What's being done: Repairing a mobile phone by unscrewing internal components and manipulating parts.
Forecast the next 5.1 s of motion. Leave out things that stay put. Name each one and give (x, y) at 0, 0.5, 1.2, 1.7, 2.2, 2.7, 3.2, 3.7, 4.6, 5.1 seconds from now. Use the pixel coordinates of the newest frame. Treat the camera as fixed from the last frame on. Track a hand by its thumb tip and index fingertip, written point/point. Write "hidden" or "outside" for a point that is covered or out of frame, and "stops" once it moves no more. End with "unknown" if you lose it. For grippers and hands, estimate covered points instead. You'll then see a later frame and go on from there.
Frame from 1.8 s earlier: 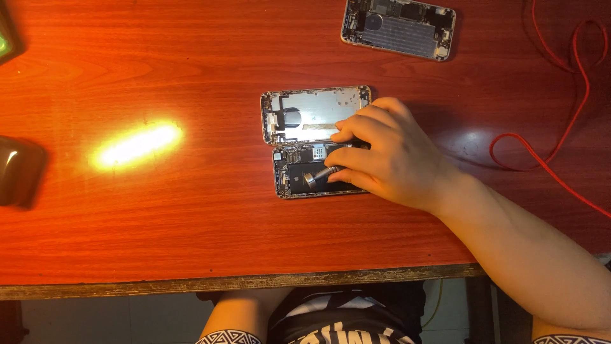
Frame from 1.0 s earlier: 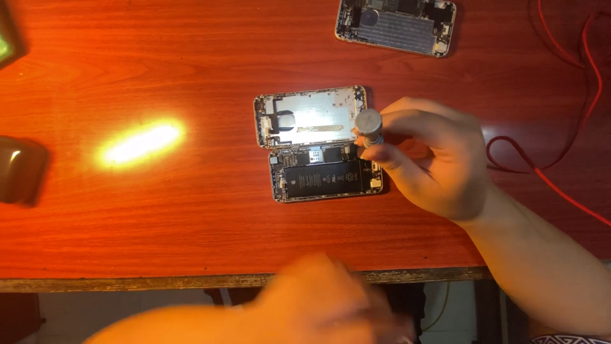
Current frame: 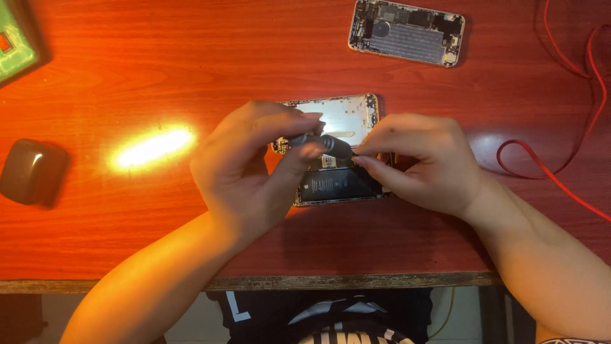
silver precision screwdriver: (329, 145) (348, 143) (345, 140) (345, 149) (341, 153) (342, 150) (333, 151) (346, 166) (351, 175) (350, 173)
left hand: (318, 147)/(315, 125) (350, 159)/(354, 112) (351, 162)/(349, 104) (341, 148)/(348, 125) (340, 147)/(342, 134) (346, 156)/(344, 134) (336, 154)/(339, 135) (347, 164)/(352, 154) (353, 176)/(354, 166) (350, 172)/(351, 163)
right hand: (359, 158)/(358, 155) (359, 161)/(367, 158) (357, 160)/(366, 158) (356, 158)/(356, 160) (351, 167)/(358, 163) (358, 158)/(354, 155) (347, 183)/(349, 152) (352, 176)/(344, 166) (343, 188)/(375, 179) (347, 182)/(360, 179)

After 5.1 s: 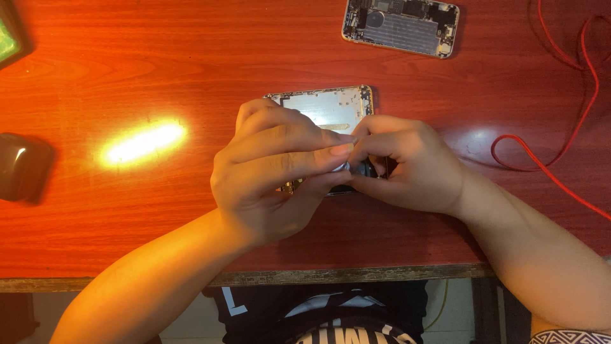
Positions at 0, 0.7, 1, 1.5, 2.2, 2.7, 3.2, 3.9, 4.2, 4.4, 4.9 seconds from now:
silver precision screwdriver: (342, 165) (339, 163) (338, 166) (340, 165) (341, 165) (340, 164) (342, 131) (332, 122) (339, 137) (340, 143) (339, 160)
left hand: (342, 165)/(343, 155) (339, 160)/(341, 154) (339, 163)/(343, 154) (341, 164)/(342, 156) (340, 162)/(340, 157) (337, 162)/(338, 155) (350, 147)/(344, 108) (336, 133)/(345, 89) (335, 142)/(358, 120) (338, 146)/(357, 126) (352, 148)/(348, 150)
right hand: (341, 176)/(353, 172) (351, 162)/(345, 165) (335, 184)/(354, 165) (343, 171)/(351, 171) (347, 171)/(368, 175) (348, 170)/(356, 173) (354, 148)/(360, 145) (369, 145)/(407, 142) stops

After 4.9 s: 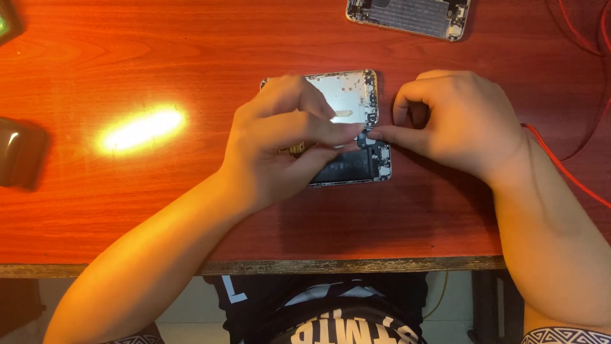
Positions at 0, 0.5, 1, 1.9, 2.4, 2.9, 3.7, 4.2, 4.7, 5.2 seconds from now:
silver precision screwdriver: (341, 145) (335, 130) (340, 126) (308, 74) (291, 58) (341, 106) (324, 87) (323, 82) stops
left hand: (356, 133)/(351, 135) (343, 121)/(345, 124) (341, 121)/(347, 126) (319, 90)/(296, 33) (310, 78)/(258, 19) (354, 127)/(327, 63) (348, 108)/(303, 35) (343, 100)/(303, 27) (336, 92)/(308, 33) (337, 93)/(309, 28)
right hand: (375, 134)/(408, 128) (374, 134)/(409, 127) (373, 134)/(410, 128) (375, 133)/(410, 128) (367, 124)/(397, 119) (358, 148)/(357, 139) (365, 143)/(362, 136) (360, 147)/(362, 140) (356, 146)/(355, 140) (358, 145)/(355, 140)

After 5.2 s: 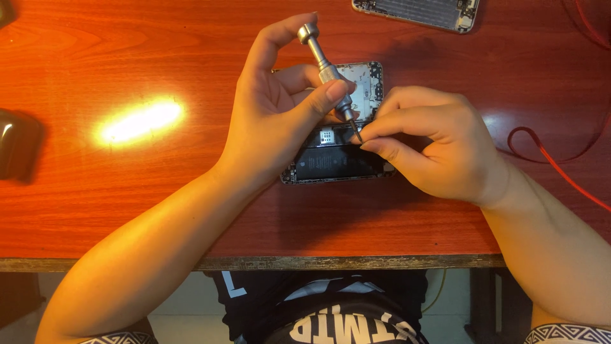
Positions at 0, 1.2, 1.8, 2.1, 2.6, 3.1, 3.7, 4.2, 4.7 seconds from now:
silver precision screwdriver: (330, 76) (314, 66) (322, 82) (311, 73) (317, 75) (321, 79) (322, 80) (326, 82) (326, 76)
left hand: (344, 88)/(316, 20) (331, 79)/(285, 18) (347, 104)/(286, 29) (338, 90)/(275, 21) (341, 91)/(281, 22) (346, 95)/(287, 23) (347, 99)/(290, 22) (350, 104)/(294, 26) (344, 95)/(296, 17)
right hand: (364, 142)/(361, 137) (381, 120)/(360, 129) (362, 135)/(375, 143) (378, 118)/(378, 133) (364, 128)/(366, 122) (368, 124)/(365, 124) stops

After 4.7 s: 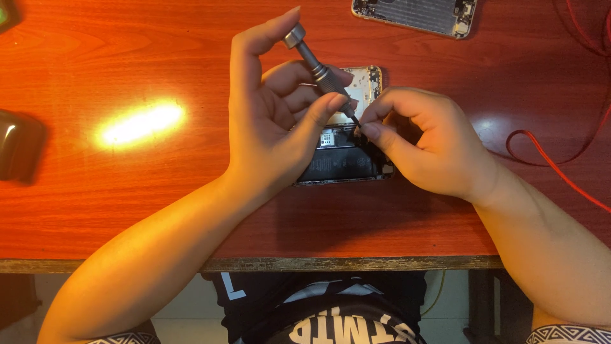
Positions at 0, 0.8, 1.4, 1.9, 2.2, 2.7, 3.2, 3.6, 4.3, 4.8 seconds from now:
left hand: (343, 97)/(296, 21) (337, 85)/(296, 24) (336, 85)/(299, 25) (336, 89)/(292, 23) (339, 95)/(289, 24) (340, 97)/(289, 22) (343, 98)/(289, 23) (338, 90)/(291, 22) (339, 88)/(296, 27) (335, 90)/(290, 32)

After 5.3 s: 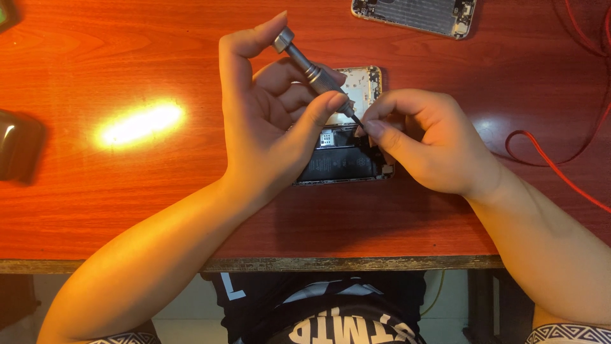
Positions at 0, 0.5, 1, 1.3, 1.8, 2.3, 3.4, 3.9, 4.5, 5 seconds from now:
silver precision screwdriver: (320, 80) (323, 81) (332, 89) (338, 97) (341, 102) (329, 94) (317, 76) (314, 76) stops
left hand: (341, 98)/(286, 30) (347, 102)/(293, 27) (350, 110)/(313, 32) (353, 115)/(326, 46) (352, 119)/(333, 55) (348, 114)/(304, 50) (336, 86)/(289, 27) (331, 86)/(280, 38) (329, 91)/(273, 36) (326, 90)/(273, 31)
right hand: (367, 127)/(364, 131) (362, 130)/(363, 134) (356, 136)/(359, 139) (357, 137)/(357, 135) (360, 140)/(352, 133) (364, 131)/(367, 131) (356, 135)/(364, 132) (363, 127)/(368, 126) stops

